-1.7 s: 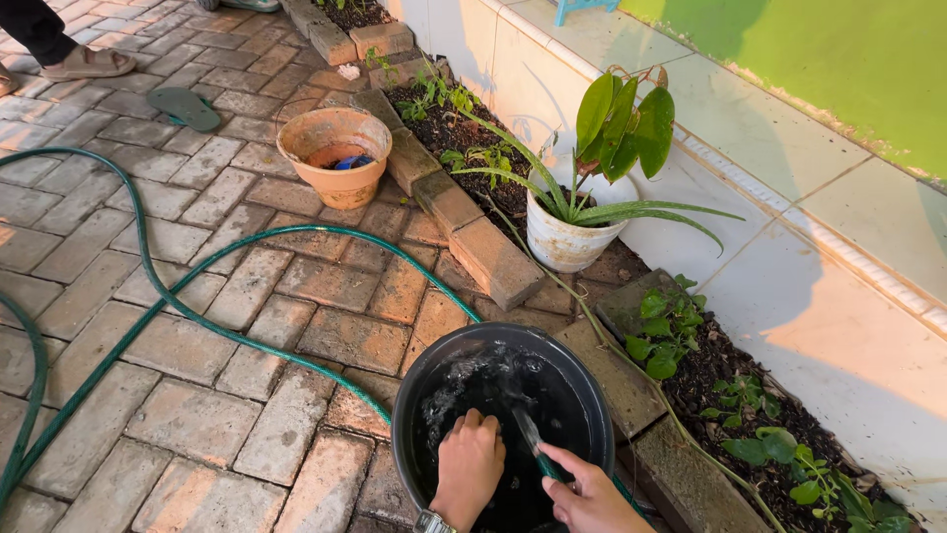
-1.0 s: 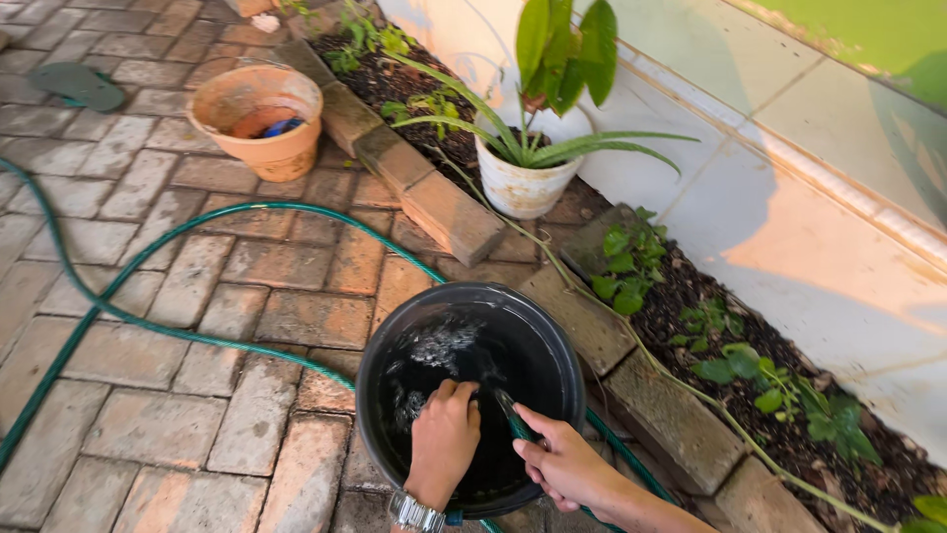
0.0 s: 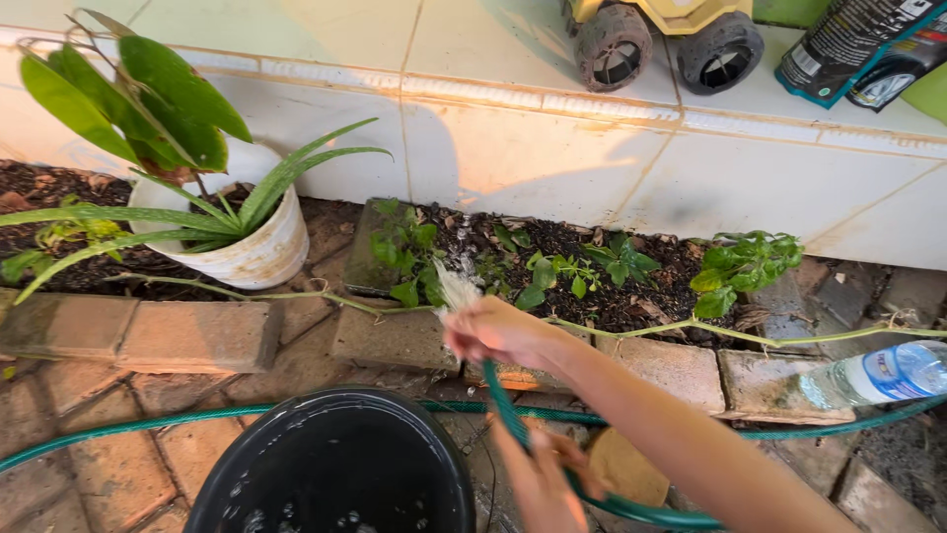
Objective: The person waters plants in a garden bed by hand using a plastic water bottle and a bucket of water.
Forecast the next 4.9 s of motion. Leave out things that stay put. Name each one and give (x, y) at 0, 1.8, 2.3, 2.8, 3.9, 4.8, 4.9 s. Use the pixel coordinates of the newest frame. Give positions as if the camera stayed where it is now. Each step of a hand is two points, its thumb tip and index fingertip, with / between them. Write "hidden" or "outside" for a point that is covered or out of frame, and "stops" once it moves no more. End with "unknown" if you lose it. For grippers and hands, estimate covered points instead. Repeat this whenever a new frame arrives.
green garden hose: (511, 422) hidden outside outside (647, 354) (544, 398) (544, 398)
clear plastic water bottle: (873, 378) (873, 378) (873, 378) (873, 378) (872, 373) (839, 422) (834, 414)
blue bottle cap: hidden hidden hidden outside outside outside (946, 388)
right hand: (443, 327)/(452, 353) outside unknown

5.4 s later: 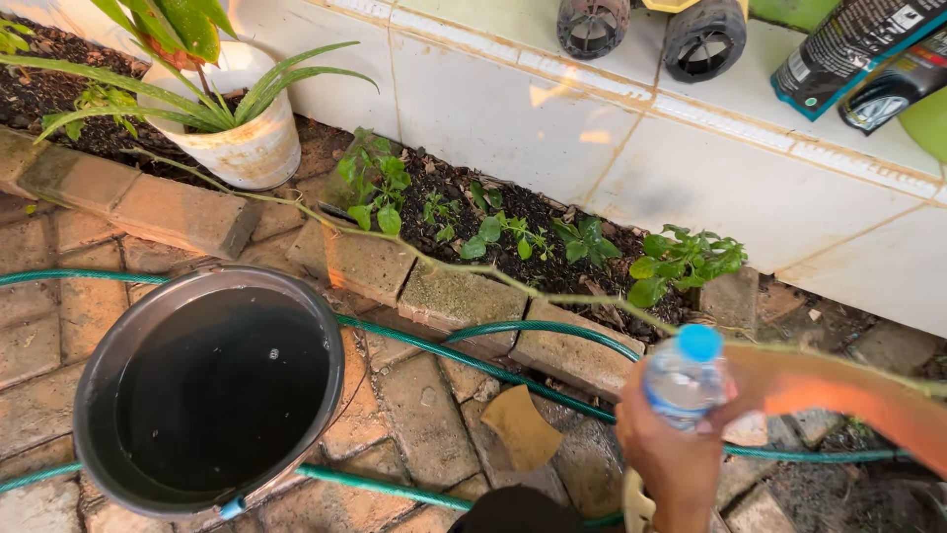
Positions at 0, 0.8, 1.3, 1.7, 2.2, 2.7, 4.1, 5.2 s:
clear plastic water bottle: (684, 385) (491, 376) (510, 360) (508, 368) (502, 376) (501, 377) (487, 389) (471, 406)
blue bottle cap: (698, 343) (484, 362) (502, 350) (503, 356) (497, 363) (499, 365) (488, 373) (482, 373)
left hand: (715, 403)/(642, 363) (504, 411)/(427, 379) (526, 399)/(445, 365) (521, 404)/(442, 369) (517, 408)/(436, 373) (519, 409)/(440, 371) (509, 425)/(444, 385) (492, 429)/(442, 395)
right hand: (701, 430)/(663, 376) (568, 246)/(533, 242) (582, 248)/(554, 235) (591, 239)/(552, 233) (585, 239)/(547, 234) (570, 243)/(543, 234) (563, 229)/(518, 220) (490, 397)/(489, 370)

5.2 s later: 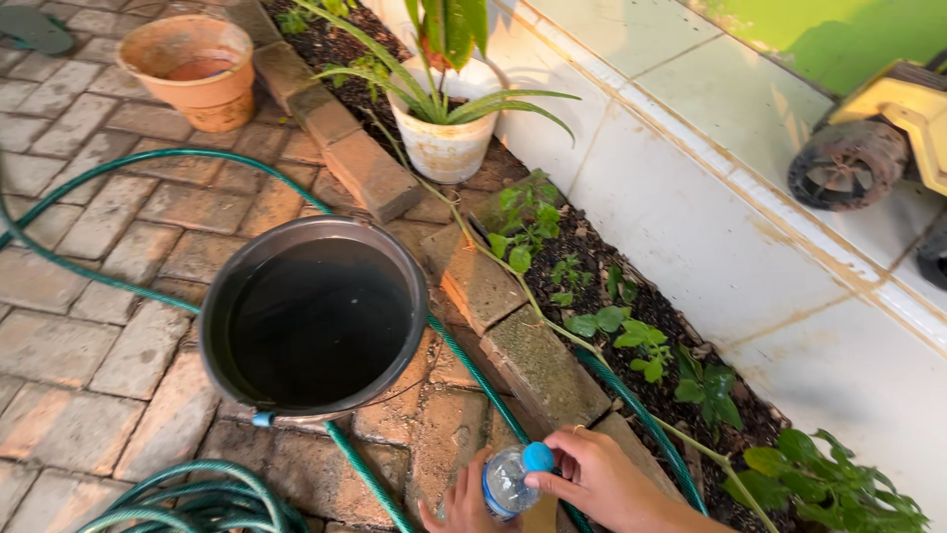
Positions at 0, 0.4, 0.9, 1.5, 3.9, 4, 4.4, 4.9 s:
clear plastic water bottle: (507, 481) (512, 479) (509, 478) (499, 479) (482, 454) (482, 451) (490, 454) (489, 458)
blue bottle cap: (537, 457) (536, 457) (530, 476) (519, 470) (610, 448) stops
black and teal refill pouch: hidden hidden hidden hidden (904, 474) (800, 473) (659, 516) (636, 507)
left hand: (513, 517)/(485, 450) (520, 494)/(486, 451) (514, 479)/(490, 449) (509, 508)/(482, 446) (508, 469)/(474, 428) (504, 469)/(469, 428) (520, 485)/(455, 424) (543, 511)/(550, 482)
right hand: (530, 485)/(544, 457) (526, 480)/(536, 460) (536, 496)/(516, 465) (526, 499)/(501, 455) outside (858, 521)/(853, 524) (697, 520)/(690, 517) (675, 497)/(699, 520)

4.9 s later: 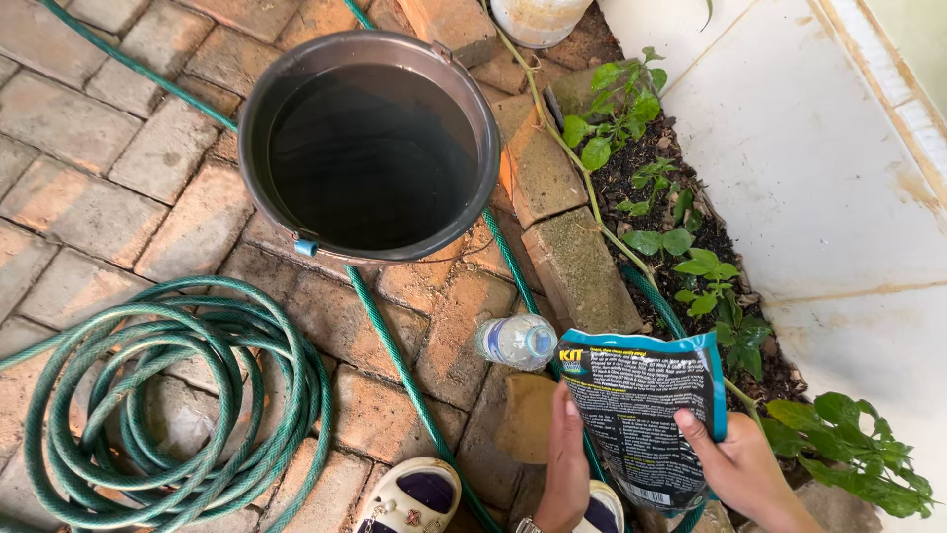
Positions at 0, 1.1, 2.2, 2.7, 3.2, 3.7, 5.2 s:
blue bottle cap: (624, 360) (624, 360) (624, 360) (624, 360) (624, 360) (625, 367) (545, 353)
black and teal refill pouch: (641, 417) (654, 407) (706, 415) outside outside outside hidden
left hand: (565, 399)/(572, 376) (574, 392)/(594, 376) (606, 391)/(601, 362) (616, 394)/(624, 372) (620, 380)/(627, 359) (508, 323)/(515, 305) (548, 383)/(538, 316)
right hand: (684, 419)/(698, 444) (696, 390)/(684, 406) (739, 425)/(719, 411) outside outside (650, 404)/(642, 357) (573, 379)/(546, 341)

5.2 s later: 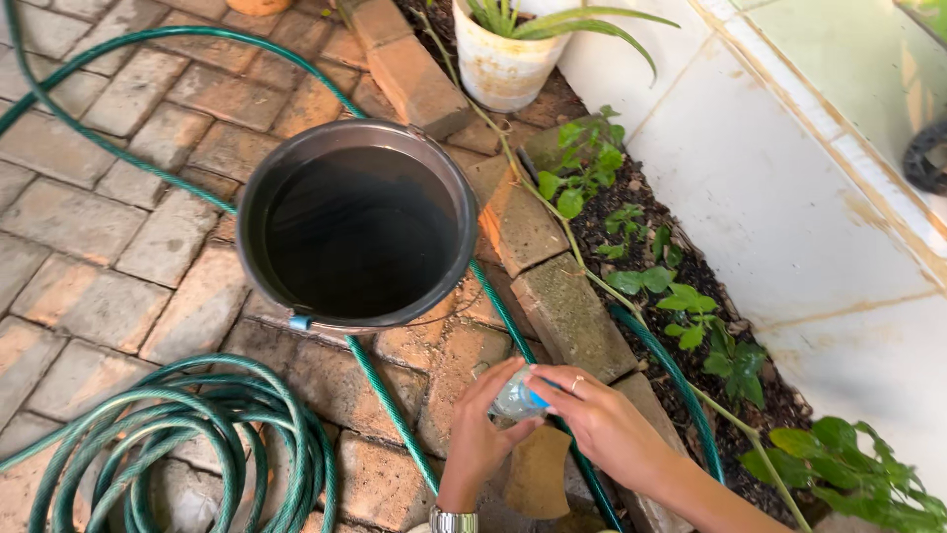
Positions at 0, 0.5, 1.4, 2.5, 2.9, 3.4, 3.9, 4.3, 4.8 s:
clear plastic water bottle: (516, 395) (514, 390) (518, 392) (631, 400) (748, 376) (751, 362) (718, 365) (632, 422) (596, 321)
blue bottle cap: (539, 395) (532, 383) (539, 386) (695, 315) (859, 296) (857, 286) (817, 283) (663, 314) (591, 224)
left hand: (540, 425)/(522, 360) (541, 420)/(522, 356) (544, 418)/(522, 361) (631, 473)/(547, 343) (542, 402)/(467, 329) (521, 403)/(456, 341) (526, 400)/(470, 345) (640, 478)/(622, 415) (603, 422)/(545, 374)
right hand: (560, 417)/(529, 383) (539, 409)/(539, 370) (534, 404)/(536, 366) (669, 345)/(702, 308) (794, 325)/(858, 285) (797, 336)/(836, 304) (766, 330)/(801, 290) (642, 367)/(671, 302) (580, 281)/(582, 287)

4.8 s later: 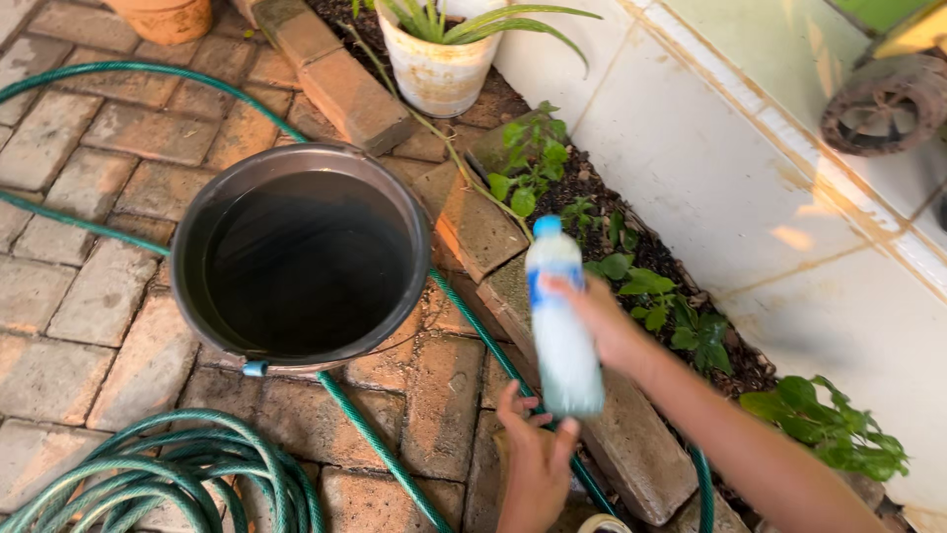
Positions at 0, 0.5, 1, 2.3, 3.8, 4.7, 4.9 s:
clear plastic water bottle: (562, 321) (566, 261) (578, 263) (560, 277) (609, 164) (633, 184) (633, 188)
blue bottle cap: (547, 227) (543, 189) (558, 189) (549, 200) (549, 98) (603, 104) (625, 87)
left hand: (579, 423)/(518, 382) (511, 413)/(480, 393) unknown
right hand: (543, 285)/(545, 290) (539, 226)/(551, 240) (554, 228)/(565, 239) (539, 245)/(546, 253) (565, 105)/(573, 140) (625, 112)/(602, 151) (645, 117)/(611, 153)

